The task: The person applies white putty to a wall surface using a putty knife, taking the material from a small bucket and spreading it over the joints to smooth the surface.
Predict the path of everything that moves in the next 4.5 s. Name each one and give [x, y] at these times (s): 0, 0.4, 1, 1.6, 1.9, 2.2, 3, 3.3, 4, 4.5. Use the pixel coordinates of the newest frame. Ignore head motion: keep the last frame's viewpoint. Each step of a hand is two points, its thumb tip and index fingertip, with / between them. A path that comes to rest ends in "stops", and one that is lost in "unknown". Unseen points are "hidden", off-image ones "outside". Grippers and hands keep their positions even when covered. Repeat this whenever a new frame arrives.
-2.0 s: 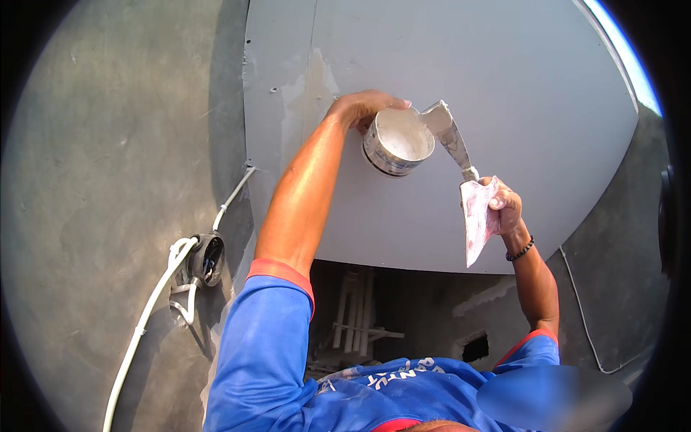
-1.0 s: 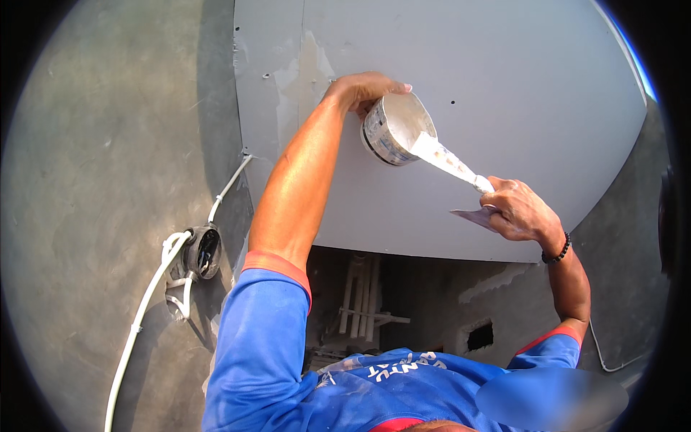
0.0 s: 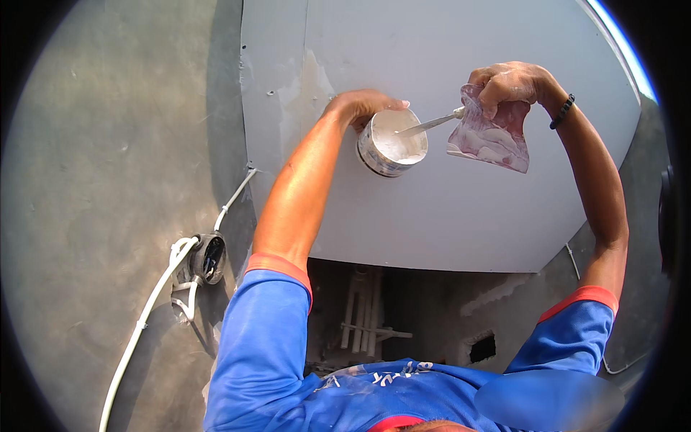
small bucket of white putty: [392, 141] [392, 142] [394, 141] [391, 141] [392, 145] [393, 146] [384, 154] [385, 150] [397, 147] [402, 145]
putty knife with putty-caked handle: [438, 121] [395, 113] [407, 113] [408, 101] [418, 107] [414, 116] [454, 93] [468, 85] [424, 113] [432, 106]
wide reddish plastic putty scraper: [491, 133] [441, 93] [427, 83] [418, 50] [460, 62] [462, 107] [428, 140] [429, 142] [426, 54] outside
left hand: [408, 105]/[395, 117] [407, 106]/[399, 116] [407, 95]/[397, 114] [403, 115]/[394, 119] [404, 118]/[393, 119] [407, 122]/[394, 120] [414, 115]/[410, 118] [404, 122]/[397, 124] [409, 123]/[397, 119] [410, 121]/[400, 122]
right hand: [489, 111]/[481, 106] [435, 72]/[438, 74] [437, 68]/[439, 69] [437, 42]/[430, 44] [472, 51]/[468, 53] [463, 95]/[459, 88] [412, 131]/[412, 126] [414, 120]/[415, 124] [446, 55]/[435, 50] outside

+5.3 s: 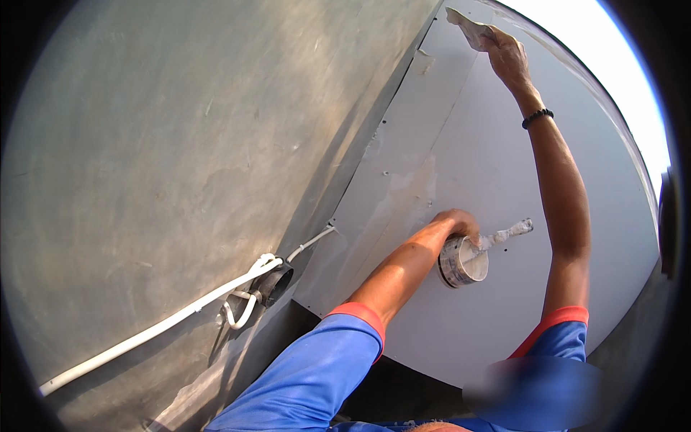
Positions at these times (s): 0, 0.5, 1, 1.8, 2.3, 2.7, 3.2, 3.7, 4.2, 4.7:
wide reddish plastic putty scraper: [471, 30] [433, 37] [465, 42] [415, 65] [415, 101] [421, 67] [427, 69] [435, 49] [391, 118] [407, 90]
right hand: [484, 42]/[476, 29] [456, 51]/[433, 39] [469, 49]/[467, 34] [424, 76]/[425, 75] [433, 100]/[428, 98] [445, 72]/[423, 66] [447, 81]/[426, 69] [448, 58]/[444, 54] [407, 118]/[410, 120] [427, 106]/[407, 94]

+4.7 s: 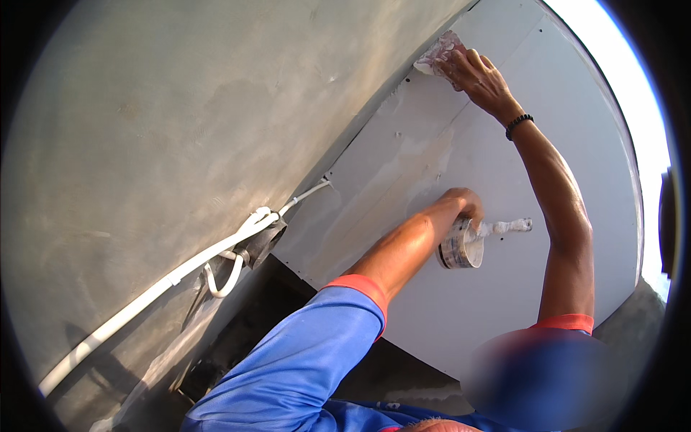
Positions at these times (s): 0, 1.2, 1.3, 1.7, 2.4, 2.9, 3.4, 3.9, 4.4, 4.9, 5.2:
putty knife with putty-caked handle: [497, 228] [488, 229] [491, 225] [495, 225] [497, 229] [472, 232] [495, 227] [496, 230] [498, 228] [492, 225] [526, 219]
wide reddish plastic putty scraper: [439, 56] [393, 116] [395, 98] [423, 76] [455, 58] [387, 112] [495, 23] [496, 27] [509, 10] [458, 28] [425, 87]
right hand: [456, 77]/[439, 60] [406, 121]/[409, 124] [419, 104]/[406, 96] [437, 97]/[417, 83] [461, 72]/[468, 72] [391, 131]/[396, 136] [510, 35]/[502, 24] [469, 30]/[469, 30] [524, 20]/[514, 7] [473, 41]/[463, 33] [412, 107]/[415, 98]

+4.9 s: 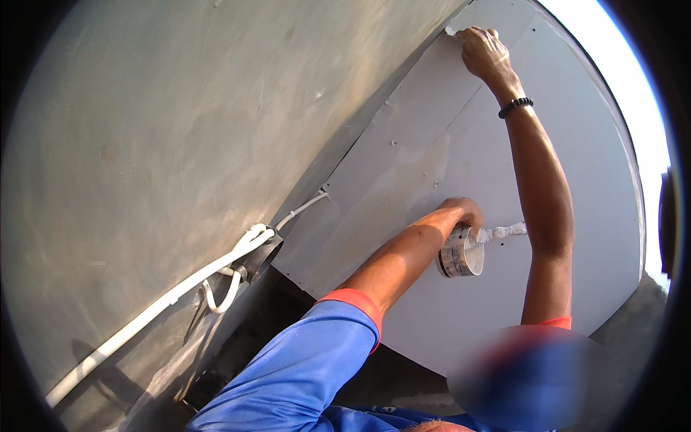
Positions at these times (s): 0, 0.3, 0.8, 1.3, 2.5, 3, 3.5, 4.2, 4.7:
small bucket of white putty: [460, 253] [462, 254] [463, 253] [464, 253] [455, 248] [462, 230] [465, 228] [466, 231] [469, 234]
putty knife with putty-caked handle: [494, 233] [529, 226] [528, 221] [488, 235] [490, 228] [500, 204] [501, 196] [501, 198] [497, 205]
wide reddish plastic putty scraper: [455, 33] [424, 96] [374, 138] [417, 90] [527, 250] [524, 251] [527, 254] [514, 47] [496, 17]
left hand: [474, 238]/[467, 235] [478, 236]/[475, 231] [477, 234]/[474, 230] [474, 237]/[471, 232] [472, 233]/[463, 223] [481, 213]/[469, 208] [481, 210]/[469, 207] [481, 212]/[471, 207] [484, 214]/[471, 210]
right hand: [469, 46]/[460, 39] [411, 116]/[414, 108] [398, 146]/[384, 138] [431, 108]/[422, 99] [531, 261]/[531, 255] [529, 262]/[529, 252] [533, 265]/[532, 260] [524, 46]/[516, 43] [489, 28]/[490, 21]

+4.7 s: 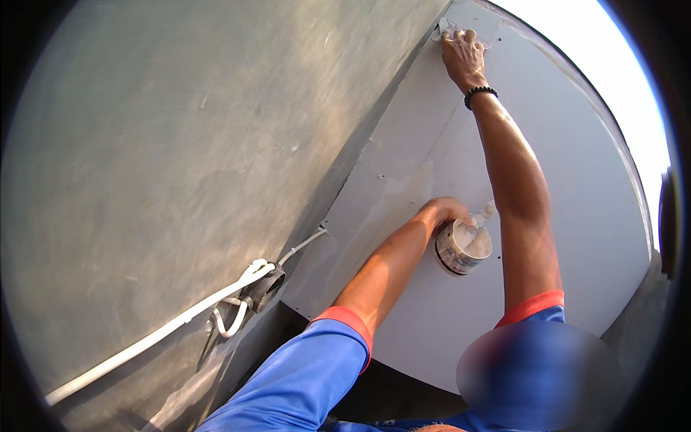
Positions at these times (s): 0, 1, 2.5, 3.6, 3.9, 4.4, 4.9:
putty knife with putty-caked handle: [486, 214] [497, 213] [499, 200] [482, 217] [485, 207] [494, 199] [486, 217]
wide reddish plastic putty scraper: [453, 31] [457, 25] [388, 146] [391, 152] [400, 114] [343, 202] [396, 122]
left hand: [474, 225]/[463, 224] [479, 227]/[469, 225] [476, 222]/[472, 220] [475, 224]/[467, 222] [472, 221]/[466, 221] [474, 214]/[469, 208] [477, 224]/[471, 224]
right hand: [449, 44]/[449, 36] [477, 30]/[462, 20] [399, 163]/[384, 158] [408, 166]/[396, 166] [415, 127]/[407, 116] [360, 200]/[359, 200] [422, 132]/[401, 121]

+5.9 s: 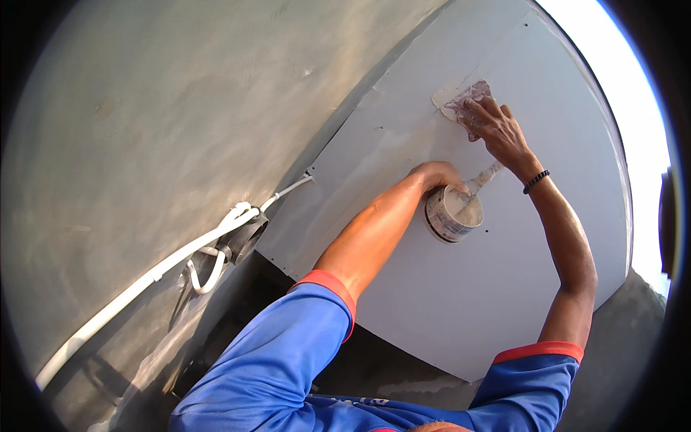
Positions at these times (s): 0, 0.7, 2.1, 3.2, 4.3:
putty knife with putty-caked handle: [480, 179] [492, 168] [484, 189] [481, 177] [481, 179]
wide reddish plastic putty scraper: [466, 105] [426, 116] [431, 144] [494, 47] [500, 102]
right hand: [484, 129]/[464, 120] [450, 135]/[428, 124] [453, 148]/[435, 139] [503, 63]/[496, 54] [524, 126]/[498, 109]

